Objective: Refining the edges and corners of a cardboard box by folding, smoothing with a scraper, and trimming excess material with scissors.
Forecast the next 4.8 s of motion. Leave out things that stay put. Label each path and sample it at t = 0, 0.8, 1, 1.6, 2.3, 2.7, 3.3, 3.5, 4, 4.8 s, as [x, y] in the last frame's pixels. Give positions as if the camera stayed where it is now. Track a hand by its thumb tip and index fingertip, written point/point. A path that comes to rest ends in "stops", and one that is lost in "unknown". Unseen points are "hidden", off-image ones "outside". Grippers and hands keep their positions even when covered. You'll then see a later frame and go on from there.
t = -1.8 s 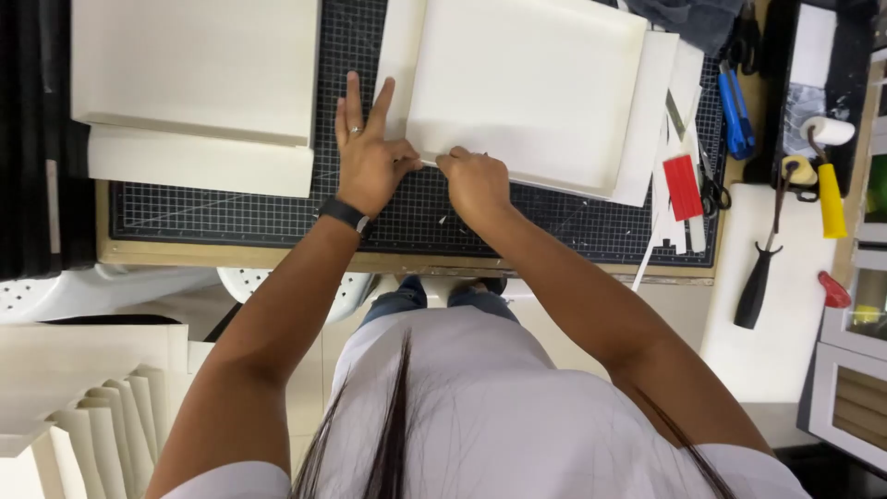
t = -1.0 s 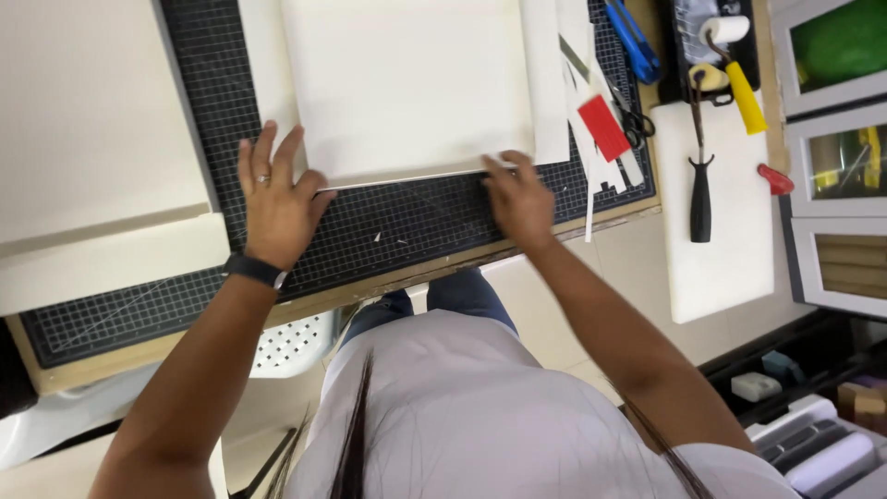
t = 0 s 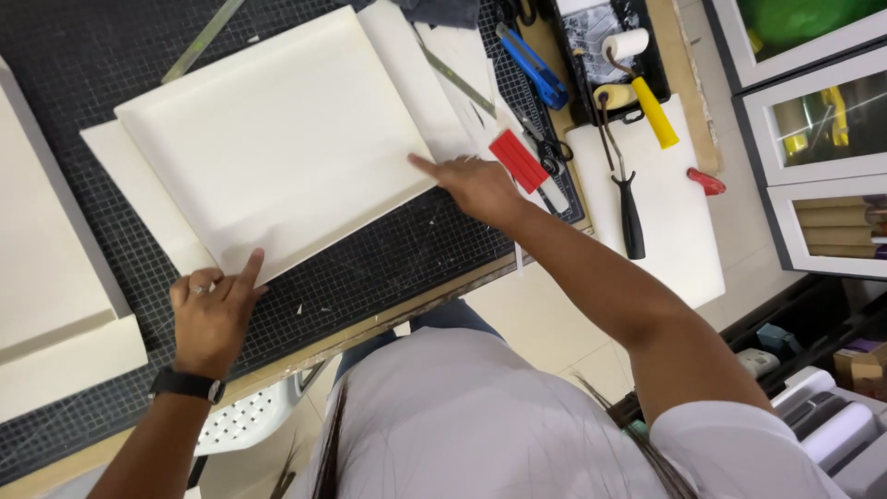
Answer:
white cardboard box tray with flaps: [277, 143] [310, 167] [296, 174] [288, 176] [276, 179] [279, 185] [278, 188] [277, 184] [276, 183] [289, 191]
white bone folder: hidden hidden hidden hidden [496, 175] [419, 169] [422, 175] [450, 115] [453, 129] [356, 346]
red plastic scraper: [518, 161] [518, 161] [509, 156] [544, 106] [521, 104] stops
left hand: [259, 285]/[258, 254] [225, 106]/[222, 84] [196, 141]/[193, 115] [177, 170]/[159, 133] [302, 214]/[291, 162] stops
right hand: [441, 178]/[415, 159] [547, 168]/[546, 151] [538, 155]/[547, 139] [534, 126]/[550, 116] [499, 167]/[500, 166] [443, 189]/[416, 167] [443, 176]/[416, 163] [450, 138]/[450, 108] [453, 153]/[459, 128] [388, 346]/[359, 326]

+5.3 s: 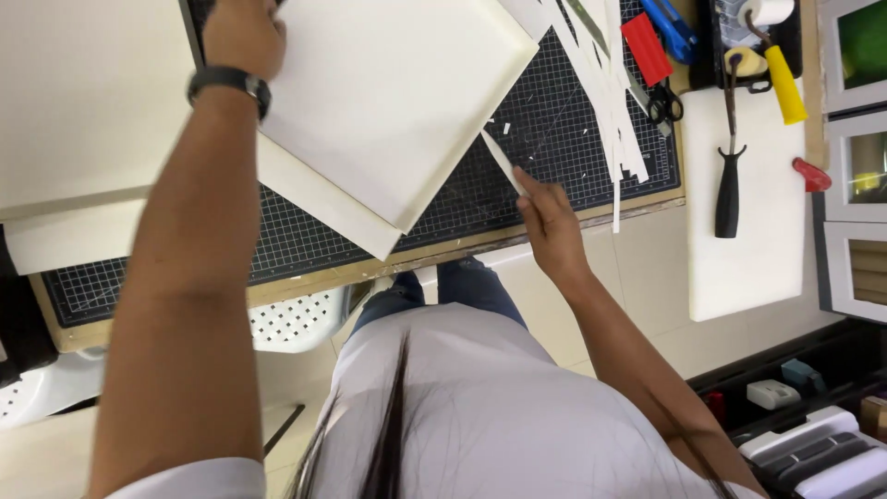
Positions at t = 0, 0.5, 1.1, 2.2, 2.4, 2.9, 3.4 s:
white cardboard box tray with flaps: [388, 86] [405, 86] [453, 85] [459, 94] [459, 91] [458, 87] [443, 97]
white bone folder: [507, 166] [481, 146] [470, 143] [491, 123] [457, 146] [514, 94] [480, 133]
right hand: [522, 206]/[520, 173] [489, 176]/[492, 146] [482, 161]/[483, 134] [488, 144]/[496, 133] [474, 158]/[476, 130] [514, 108]/[516, 86] [472, 163]/[482, 161]

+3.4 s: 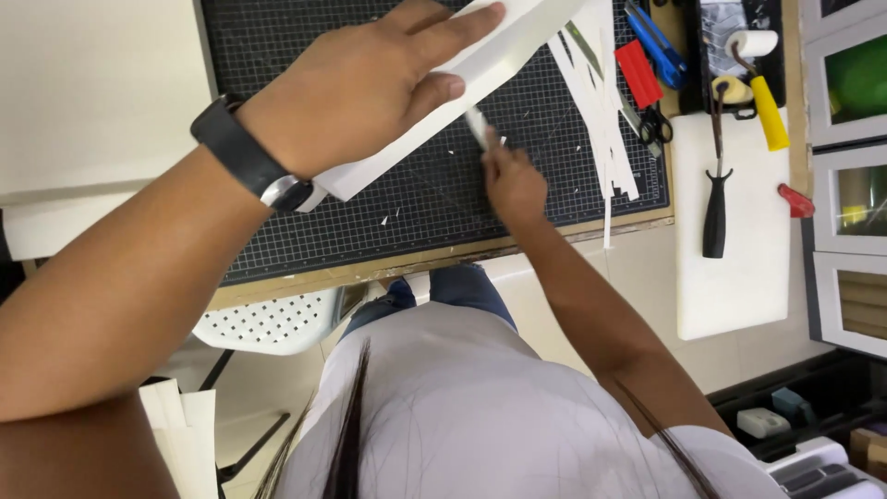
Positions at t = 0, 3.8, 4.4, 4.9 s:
white cardboard box tray with flaps: [450, 83] hidden hidden [428, 108]
white bone folder: [482, 134] [385, 198] [366, 206] [378, 203]
right hand: [473, 164]/[484, 162] [399, 214]/[390, 181] [397, 225]/[371, 195] [403, 214]/[399, 199]

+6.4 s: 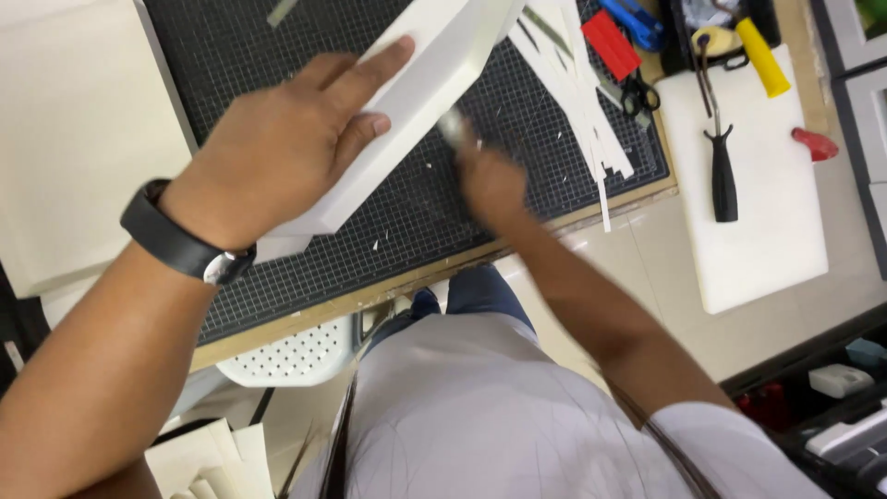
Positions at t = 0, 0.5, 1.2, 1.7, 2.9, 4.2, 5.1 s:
white cardboard box tray with flaps: [402, 104] [417, 78] [409, 84] [398, 111] [402, 116] [388, 123] [383, 119]
white bone folder: [459, 136] [400, 203] [483, 96] [404, 195] [409, 183] [519, 72] [525, 56]
left hand: [381, 119]/[401, 38] [378, 114]/[397, 39] [377, 118]/[397, 44] [378, 114]/[399, 40] [382, 120]/[394, 36] [419, 176]/[400, 115] [418, 172]/[398, 115]
right hand: [464, 154]/[466, 124] [424, 214]/[418, 179] [487, 115]/[492, 88] [419, 203]/[414, 177] [426, 186]/[427, 156] [536, 92]/[510, 70] [535, 68]/[530, 41]

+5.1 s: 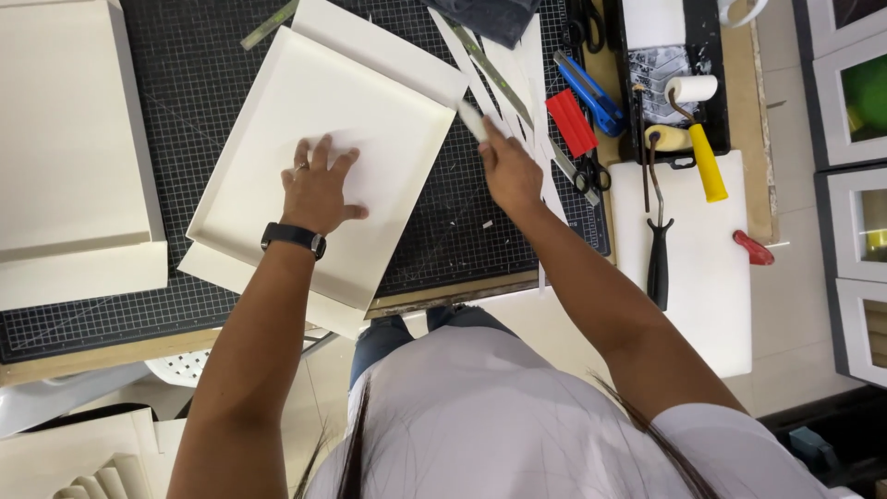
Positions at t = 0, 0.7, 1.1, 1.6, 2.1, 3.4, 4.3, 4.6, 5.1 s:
white cardboard box tray with flaps: [326, 166] [330, 176] [332, 182] [344, 172] [140, 98] [52, 120] stops
white cardboard box tray with flaps: hidden hidden hidden hidden hidden hidden hidden [51, 155] [360, 139]
white bone folder: [478, 128] [395, 292] [410, 287] [435, 238] [414, 214] [414, 211] [436, 188] [567, 135] hidden
left hand: [366, 213]/[356, 156] [360, 213]/[356, 152] [327, 176]/[321, 140] [247, 147]/[241, 139] [48, 171]/[46, 168] outside [39, 181]/outside [174, 172]/[59, 111] [348, 217]/[269, 216]
right hand: [485, 142]/[486, 114] [406, 303]/[390, 285] [412, 304]/[401, 280] [406, 226]/[417, 227] [388, 208]/[394, 208] [389, 213]/[391, 212] [431, 201]/[444, 181] [555, 157]/[580, 129] [554, 168]/[557, 145]

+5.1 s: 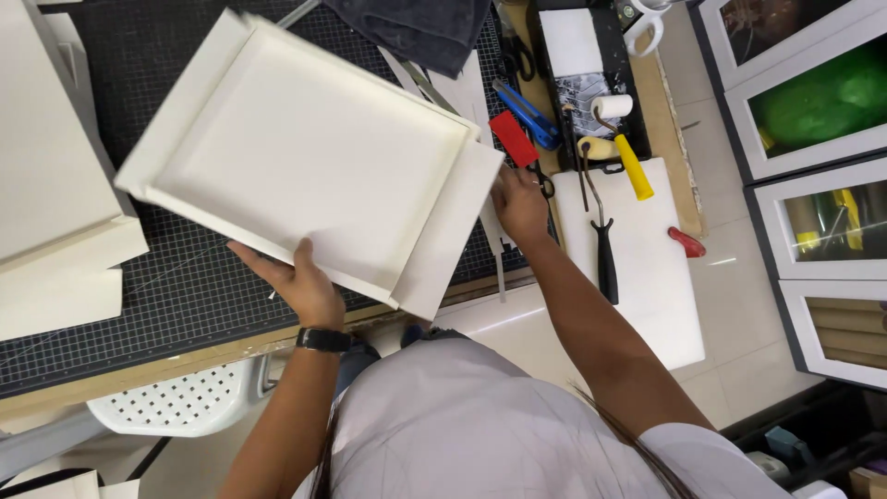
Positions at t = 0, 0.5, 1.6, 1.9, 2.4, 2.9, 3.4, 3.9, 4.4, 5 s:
white cardboard box tray with flaps: [312, 164] [317, 166] [424, 148] [372, 154] [263, 196] [209, 200] [199, 208] [213, 225] [222, 237] [220, 236]
small black-handled scissors: [538, 180] [530, 187] [527, 193] [541, 180] [371, 206] [330, 212] [328, 227] [337, 242] stops
left hand: [304, 236]/[224, 240] [379, 277]/[361, 235] [485, 167]/[494, 145] [407, 174]/[408, 154] [290, 231]/[277, 203] [251, 255]/[236, 226] [248, 278]/[235, 247] [261, 297]/[251, 269] [267, 305]/[254, 274] [267, 317]/[254, 290]
right hand: [498, 186]/[499, 166] [532, 194]/[547, 191] [538, 203]/[553, 188] [552, 200]/[558, 187] [364, 260]/[397, 210] [323, 266]/[358, 208] [316, 291]/[351, 226] [331, 309]/[352, 237] [333, 302]/[364, 230] [328, 265]/[356, 234]

